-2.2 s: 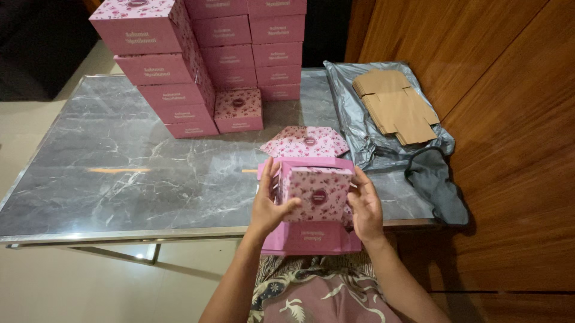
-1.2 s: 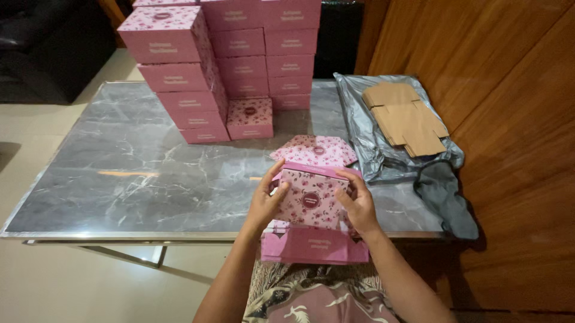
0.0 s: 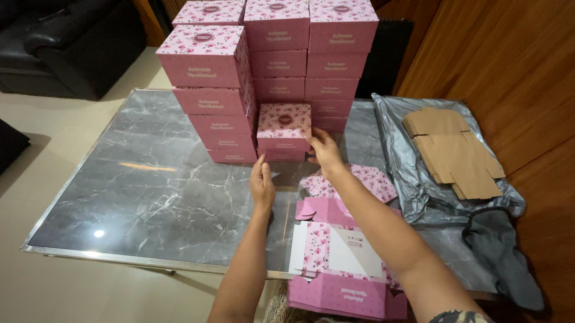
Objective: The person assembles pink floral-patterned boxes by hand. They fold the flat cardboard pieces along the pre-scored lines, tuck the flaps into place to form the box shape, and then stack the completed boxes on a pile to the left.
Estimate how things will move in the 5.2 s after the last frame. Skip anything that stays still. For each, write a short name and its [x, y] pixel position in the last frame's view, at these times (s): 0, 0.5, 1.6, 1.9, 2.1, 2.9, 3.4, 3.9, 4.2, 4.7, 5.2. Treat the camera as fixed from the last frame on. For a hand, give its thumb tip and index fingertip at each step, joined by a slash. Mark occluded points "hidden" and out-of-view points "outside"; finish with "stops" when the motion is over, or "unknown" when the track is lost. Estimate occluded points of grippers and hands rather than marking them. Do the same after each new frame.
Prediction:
pink floral cardboard box: [342, 242] [342, 242] [342, 242] [345, 236] [346, 235] [372, 217] [375, 193] [352, 206] [349, 206] [354, 211] [354, 215]
left hand: [265, 164]/[264, 154] [266, 156]/[265, 147] [309, 235]/[306, 218] [305, 236]/[303, 221] [306, 242]/[304, 227] [353, 260]/[319, 218] [379, 267]/[376, 241] [333, 255]/[335, 248] [344, 268]/[310, 221] [348, 275]/[334, 222] [353, 236]/[355, 217]
right hand: [308, 138]/[309, 130] [308, 135]/[313, 123] [359, 306]/[348, 287] [358, 317]/[342, 287] [358, 311]/[345, 288] [420, 258]/[409, 256] [409, 270]/[409, 254] [410, 269]/[412, 248] [368, 280]/[371, 258] [386, 264]/[441, 233] [374, 239]/[376, 237]

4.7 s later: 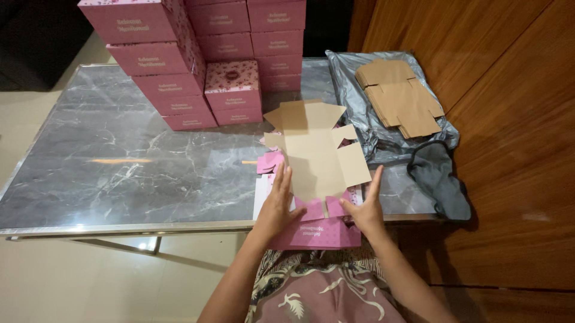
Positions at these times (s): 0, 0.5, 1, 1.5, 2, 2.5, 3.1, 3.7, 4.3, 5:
pink floral cardboard box: [314, 161] [315, 167] [314, 168] [315, 167] [313, 170] [314, 173] [315, 171] [322, 170] [319, 170] [328, 153]
left hand: [305, 212]/[288, 166] [309, 179]/[309, 161] [303, 176]/[282, 152] [305, 175]/[301, 145] [308, 174]/[304, 147] [300, 155]/[285, 134] [304, 151]/[304, 123] [302, 129]/[304, 120] [301, 125]/[300, 118] [291, 131]/[295, 120]
right hand: [339, 199]/[383, 164] [329, 180]/[331, 179] [325, 172]/[334, 150] [325, 169]/[361, 139] [318, 171]/[320, 145] [328, 152]/[334, 142] [318, 143]/[319, 129] [320, 116]/[311, 103] [308, 112]/[297, 104] [386, 149]/[386, 139]

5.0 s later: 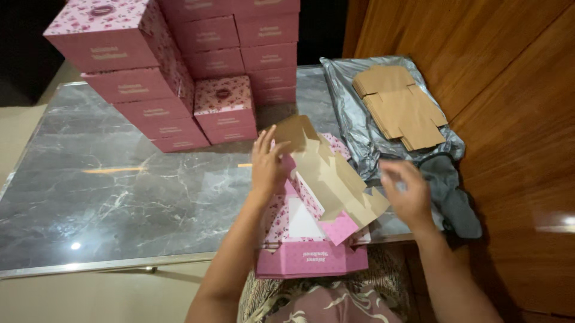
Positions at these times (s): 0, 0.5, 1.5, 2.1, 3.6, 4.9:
pink floral cardboard box: [323, 178] [318, 179] [314, 188] [314, 189] [284, 222] [305, 194]
left hand: [283, 157]/[287, 146] [300, 187]/[297, 183] [317, 203]/[318, 201] [321, 209]/[320, 212] [297, 194]/[313, 201] [345, 219]/[337, 218]
right hand: [384, 177]/[384, 167] [333, 249]/[348, 234] [354, 219]/[357, 215] [352, 222]/[355, 218] [343, 209]/[338, 206] [363, 246]/[365, 218]

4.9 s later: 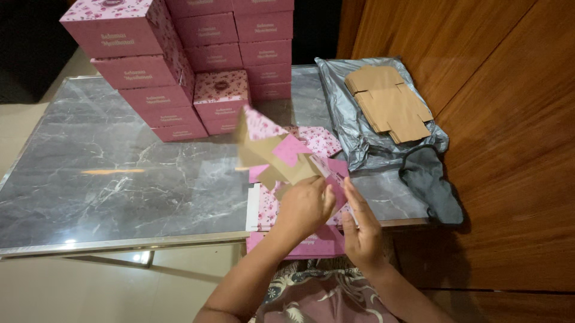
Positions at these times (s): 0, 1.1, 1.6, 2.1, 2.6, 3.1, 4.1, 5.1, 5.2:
pink floral cardboard box: [295, 166] [316, 174] [309, 169] [304, 166] [310, 166] [310, 183] [311, 178] [295, 187] [297, 186]
left hand: [331, 188]/[324, 190] [292, 204]/[287, 201] [294, 209]/[290, 204] [295, 210]/[293, 207] [267, 169]/[285, 161] [283, 172]/[298, 170] [308, 191]/[325, 194] [273, 205]/[255, 154] [278, 207]/[270, 163]
right hand: [347, 210]/[348, 185] [337, 199]/[338, 195] [319, 199]/[319, 196] [310, 202]/[309, 200] [311, 205]/[307, 197] [318, 208]/[320, 190] [326, 184]/[328, 184] [335, 214]/[322, 206] [326, 206]/[325, 204]

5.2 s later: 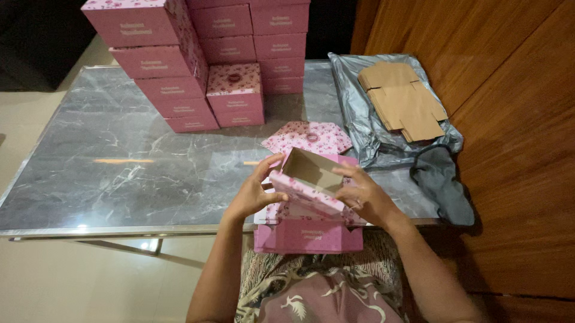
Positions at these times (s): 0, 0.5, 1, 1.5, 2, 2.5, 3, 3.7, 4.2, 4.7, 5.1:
left hand: [289, 201]/[282, 157] [298, 193]/[289, 155] [296, 184]/[280, 173] [288, 176]/[283, 172] [288, 176]/[285, 173] [287, 175]/[283, 185] [285, 180]/[287, 180] [284, 206]/[273, 167] [280, 201]/[276, 157] [284, 181]/[279, 152] [285, 178]/[281, 152]
right hand: [338, 202]/[336, 200] [388, 185]/[369, 170] [350, 189]/[361, 167] [337, 188]/[345, 165] [334, 189]/[346, 170] [333, 189]/[343, 170] [334, 190]/[344, 170] [323, 225]/[340, 214] [341, 196]/[346, 165] [338, 190]/[343, 166] [342, 188]/[349, 162]

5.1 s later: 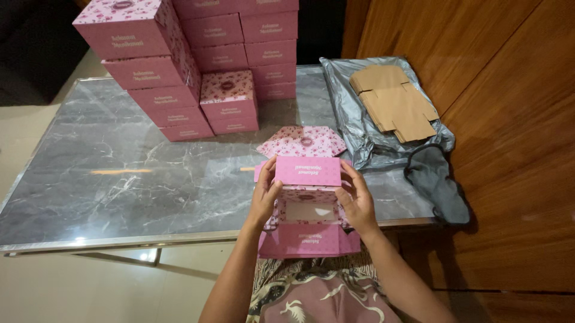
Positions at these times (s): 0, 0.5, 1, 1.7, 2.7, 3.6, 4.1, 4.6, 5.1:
pink floral cardboard box: [308, 179] [308, 185] [310, 191] [313, 191] [279, 141] [225, 79] stops
left hand: [281, 182]/[276, 156] [279, 173]/[279, 153] [283, 184]/[279, 159] [291, 189]/[281, 162] [227, 133]/[223, 117] [235, 127]/[211, 107] [228, 124]/[215, 107] [261, 149]/[262, 144] [280, 177]/[281, 167]
right hand: [337, 189]/[343, 163] [338, 198]/[336, 165] [345, 189]/[342, 167] [341, 185]/[348, 181] [306, 152]/[307, 137] [251, 81]/[251, 76] [268, 87]/[267, 79] [304, 224]/[297, 192] [317, 260]/[303, 222]

